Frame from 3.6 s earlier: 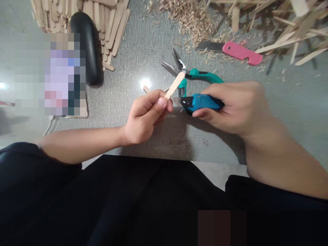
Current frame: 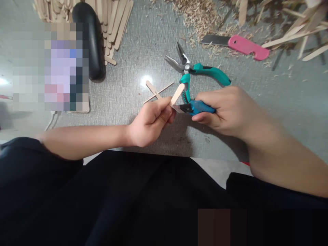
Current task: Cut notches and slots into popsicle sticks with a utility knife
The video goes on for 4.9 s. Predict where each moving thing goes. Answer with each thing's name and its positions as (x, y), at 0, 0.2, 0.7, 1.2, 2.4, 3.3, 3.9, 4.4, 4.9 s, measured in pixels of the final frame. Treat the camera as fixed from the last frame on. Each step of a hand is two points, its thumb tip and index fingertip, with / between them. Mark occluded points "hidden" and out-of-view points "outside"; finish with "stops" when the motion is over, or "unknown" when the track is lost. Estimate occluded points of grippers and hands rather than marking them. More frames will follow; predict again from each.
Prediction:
wooden popsicle stick: (171, 105) (171, 102) (170, 91) (171, 90) (172, 87) (175, 105) (174, 92) (173, 91) (174, 95)
blue utility knife: (203, 108) (202, 106) (209, 96) (206, 99) (206, 99) (206, 107) (208, 98) (207, 99) (205, 102)
left hand: (178, 121)/(169, 125) (175, 115)/(167, 122) (174, 98)/(165, 115) (175, 100)/(165, 116) (174, 90)/(168, 110) (185, 121)/(170, 126) (180, 97)/(168, 116) (177, 95)/(165, 114) (185, 107)/(168, 119)
right hand: (188, 120)/(212, 113) (188, 120)/(209, 112) (189, 114)/(206, 97) (186, 116)/(200, 104) (194, 112)/(201, 105) (193, 124)/(218, 112) (184, 114)/(210, 101) (190, 114)/(210, 106) (189, 118)/(215, 111)

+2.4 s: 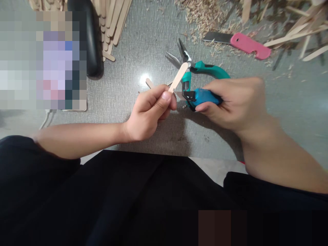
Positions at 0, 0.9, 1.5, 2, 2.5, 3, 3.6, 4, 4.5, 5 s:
wooden popsicle stick: (174, 85) (176, 104) (175, 90) (174, 90) (175, 94) (174, 87) (174, 87) (175, 87) (178, 95) (177, 85)
blue utility knife: (207, 98) (208, 107) (209, 98) (208, 98) (207, 102) (208, 96) (210, 97) (210, 97) (208, 104) (209, 103)
left hand: (176, 88)/(168, 109) (187, 121)/(170, 126) (182, 96)/(168, 115) (179, 93)/(165, 114) (186, 106)/(168, 119) (183, 88)/(165, 111) (183, 88)/(165, 111) (182, 87)/(166, 112) (187, 109)/(168, 119) (185, 88)/(167, 110)
right hand: (195, 112)/(201, 104) (195, 124)/(219, 112) (185, 113)/(210, 101) (191, 113)/(211, 106) (191, 117)/(216, 111) (187, 108)/(207, 98) (192, 112)/(203, 103) (193, 111)/(206, 104) (194, 114)/(221, 112) (201, 109)/(221, 115)

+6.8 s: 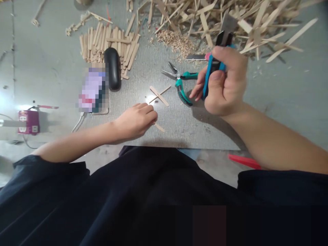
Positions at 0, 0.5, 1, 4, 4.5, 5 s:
wooden popsicle stick: (155, 124) (151, 110) (154, 112) hidden (146, 108) (151, 128)
blue utility knife: (215, 63) (202, 88) (197, 113) hidden hidden hidden
left hand: (152, 119)/(150, 121) (145, 139)/(150, 115) (145, 144)/(155, 117) (166, 114)/(170, 112) (140, 102)/(139, 104) (149, 122)/(145, 125)
right hand: (206, 78)/(204, 61) (203, 92)/(192, 61) (168, 117)/(161, 97) unknown

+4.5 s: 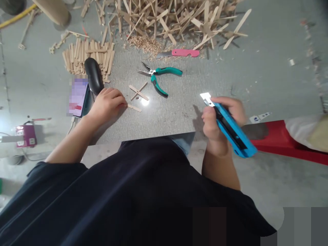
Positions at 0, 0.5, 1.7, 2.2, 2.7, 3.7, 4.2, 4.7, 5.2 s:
wooden popsicle stick: (131, 107) (137, 123) (199, 118) (190, 104) (182, 91) (142, 112) (133, 114) (138, 110) (136, 113)
blue utility knife: hidden hidden (276, 140) (292, 150) (275, 142) (226, 123) (158, 111) (153, 110) (152, 109)
left hand: (124, 101)/(125, 104) (133, 118)/(131, 122) (187, 113)/(185, 115) (191, 84)/(193, 88) (175, 84)/(171, 87) (134, 109)/(128, 116) (133, 139)/(133, 118) (132, 145)/(138, 115) (132, 143)/(138, 113)

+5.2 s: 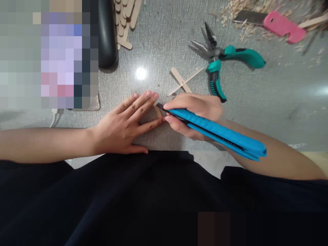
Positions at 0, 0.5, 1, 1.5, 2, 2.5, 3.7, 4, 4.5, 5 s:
blue utility knife: (214, 131) (217, 138) (210, 139) (196, 146) (201, 143) (203, 143) (201, 141) (198, 140) (202, 138) (203, 143)
left hand: (146, 150)/(167, 115) (146, 148)/(167, 115) (147, 149)/(168, 116) (149, 148)/(165, 115) (152, 138)/(159, 99) (150, 138)/(160, 102) stops
right hand: (164, 120)/(161, 116) (166, 121)/(164, 119) (165, 122)/(163, 116) (163, 124)/(160, 121) (166, 121)/(161, 121) (164, 123)/(160, 121) (170, 128)/(163, 121) (169, 128)/(162, 119) (171, 143)/(162, 118) (169, 128)/(167, 123)

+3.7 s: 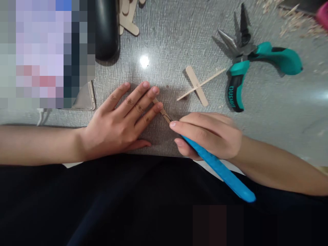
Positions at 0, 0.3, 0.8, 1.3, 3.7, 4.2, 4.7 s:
blue utility knife: (211, 160) (208, 158) (214, 160) (213, 164) (202, 173) (217, 167) (213, 171)
left hand: (150, 142)/(167, 105) (150, 141)/(168, 105) (151, 142)/(169, 105) (151, 142)/(169, 104) (154, 144)/(160, 104) (151, 142)/(168, 107) (151, 143)/(165, 105)
right hand: (175, 138)/(169, 130) (174, 137)/(167, 127) (176, 159)/(167, 126) (174, 137)/(173, 133) (173, 141)/(173, 144) (175, 138)/(176, 134) unknown

